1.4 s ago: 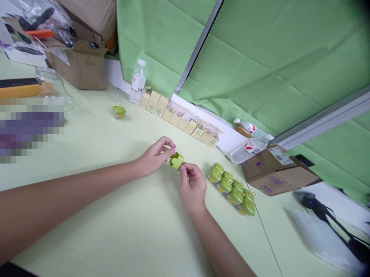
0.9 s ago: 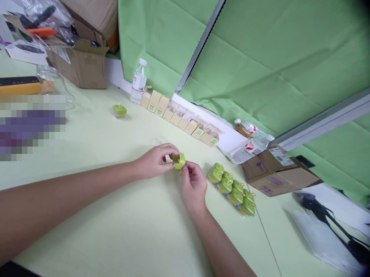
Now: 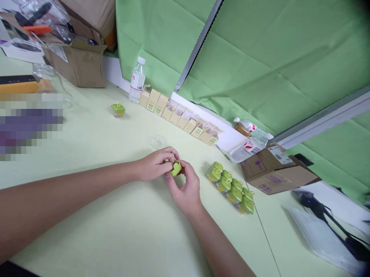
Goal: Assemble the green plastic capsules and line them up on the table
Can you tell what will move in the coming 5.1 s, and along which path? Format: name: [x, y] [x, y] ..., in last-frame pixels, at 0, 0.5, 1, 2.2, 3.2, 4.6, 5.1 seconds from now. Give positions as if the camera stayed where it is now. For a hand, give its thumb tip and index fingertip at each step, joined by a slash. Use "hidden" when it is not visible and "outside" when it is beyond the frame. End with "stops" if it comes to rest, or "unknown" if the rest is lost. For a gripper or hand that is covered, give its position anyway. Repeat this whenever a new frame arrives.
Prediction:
green capsule lid: [175, 168] [177, 167] [178, 165] [183, 162] [171, 168] stops
left hand: [171, 165]/[168, 169] [177, 163]/[173, 169] [174, 166]/[174, 168] [174, 162]/[174, 163] [173, 159]/[173, 160] [177, 163]/[178, 165] [174, 176]/[180, 167]

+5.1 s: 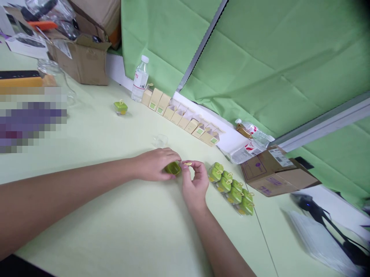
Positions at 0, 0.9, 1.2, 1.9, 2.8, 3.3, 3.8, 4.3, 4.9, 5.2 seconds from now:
green capsule lid: [173, 168] [174, 162] [174, 164] [178, 162] [180, 161] [181, 164] [181, 165] [181, 162] [179, 161] [177, 162]
left hand: [175, 175]/[182, 167] [173, 167]/[182, 160] [173, 171]/[181, 163] [178, 168]/[181, 155] [180, 161]/[187, 157] [178, 167]/[186, 158] [177, 168]/[186, 160] [177, 164]/[186, 156] [178, 158]/[187, 158] [179, 160]/[184, 159]
right hand: [186, 165]/[187, 165] [182, 168]/[180, 159] [182, 168]/[179, 161] [186, 165]/[185, 162] [184, 167]/[182, 165] [183, 169]/[180, 169] [182, 170]/[178, 172] [182, 170]/[177, 163] [183, 168]/[182, 164] [181, 169]/[178, 165]

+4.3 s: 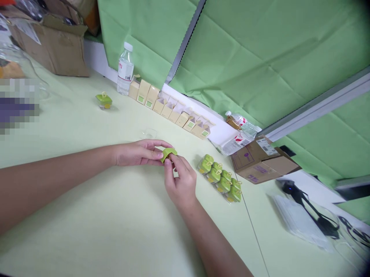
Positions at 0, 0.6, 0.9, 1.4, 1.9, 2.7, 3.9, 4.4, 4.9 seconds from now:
green capsule lid: [168, 155] [166, 154] [165, 156] [164, 158] [163, 159] [161, 162] [163, 143] [164, 147] [163, 149]
left hand: [164, 157]/[174, 149] [165, 151]/[175, 151] [166, 154]/[173, 152] [168, 152]/[170, 151] [168, 152]/[167, 153] [166, 157]/[165, 156] [163, 140]/[161, 146] stops
right hand: [170, 163]/[165, 156] [171, 161]/[169, 157] [168, 162]/[165, 158] [168, 160]/[173, 154] [169, 158]/[168, 157] [161, 161]/[168, 161] [173, 167]/[175, 151] [170, 161]/[174, 151] [165, 163]/[174, 152]

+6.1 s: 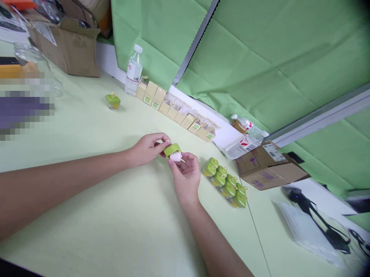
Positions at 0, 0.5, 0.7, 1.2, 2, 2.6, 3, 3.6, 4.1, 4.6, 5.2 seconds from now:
green capsule lid: [172, 150] [171, 150] [171, 150] [170, 149] [170, 150] [170, 151] [171, 152] [169, 151] [168, 152] [171, 164] [171, 165]
white plastic insert: [176, 156] [175, 156] [176, 156] [176, 154] [174, 154] [175, 155] [175, 156] [169, 153] [169, 155] [171, 171] [172, 171]
left hand: [173, 143]/[171, 147] [173, 143]/[170, 148] [173, 144]/[170, 148] [174, 143]/[170, 148] [175, 144]/[169, 149] [175, 144]/[169, 149] [174, 145]/[170, 151] [172, 154]/[174, 154] [171, 153]/[173, 152] [173, 156]/[170, 161] [175, 159]/[171, 162]
right hand: [171, 161]/[182, 156] [170, 161]/[181, 155] [170, 161]/[182, 157] [175, 160]/[180, 153] [174, 161]/[178, 151] [174, 160]/[185, 153] [175, 159]/[180, 149] [174, 160]/[174, 154] [173, 161]/[173, 154] [184, 157]/[180, 155] [170, 163]/[170, 160]

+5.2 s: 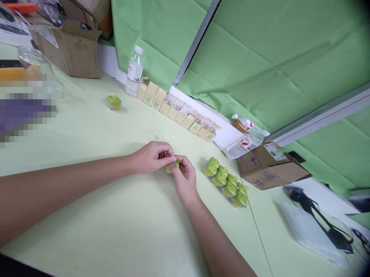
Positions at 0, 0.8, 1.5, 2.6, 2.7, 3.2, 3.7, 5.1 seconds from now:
green capsule lid: [172, 165] [176, 165] [184, 161] [176, 162] [173, 163] [167, 166] [168, 162] [180, 166]
clear plastic capsule cup: [155, 136] [164, 147] [170, 156] [168, 170] [167, 171] [166, 170] [166, 167] [177, 171]
left hand: [176, 159]/[172, 162] [170, 144]/[170, 141] [167, 164]/[176, 150] [169, 181]/[180, 155] [170, 181]/[180, 156] [170, 179]/[179, 151] [168, 175]/[177, 147] [169, 171]/[172, 149]
right hand: [171, 163]/[171, 160] [182, 161]/[182, 162] [193, 159]/[191, 157] [185, 160]/[182, 157] [182, 161]/[179, 157] [173, 161]/[170, 160] [180, 157]/[182, 155] [188, 158]/[188, 156]

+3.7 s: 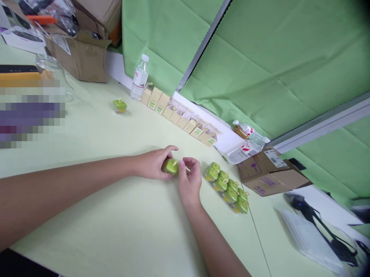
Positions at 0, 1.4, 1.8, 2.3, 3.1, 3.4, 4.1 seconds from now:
green capsule lid: [171, 166] [183, 170] [192, 176] [211, 189] [211, 185] [213, 185] [219, 186]
clear plastic capsule cup: [169, 171] [179, 175] [188, 181] [208, 196] [208, 190] [209, 191] [215, 191]
green capsule lid: [120, 105] [120, 105] [120, 105] [120, 105] [120, 105] [120, 105] [174, 171]
clear plastic capsule cup: [120, 110] [120, 110] [120, 110] [120, 110] [120, 110] [120, 110] [173, 178]
left hand: [170, 178]/[180, 152] [172, 174]/[174, 153] [171, 169]/[173, 153] [170, 168]/[172, 156] [170, 167]/[171, 156] [146, 118]/[144, 107] [173, 183]/[184, 161]
right hand: [183, 162]/[184, 160] [190, 162]/[190, 161] [187, 180]/[189, 171] [207, 193]/[206, 181] [210, 190]/[213, 174] [185, 172]/[187, 161] [178, 168]/[176, 164]

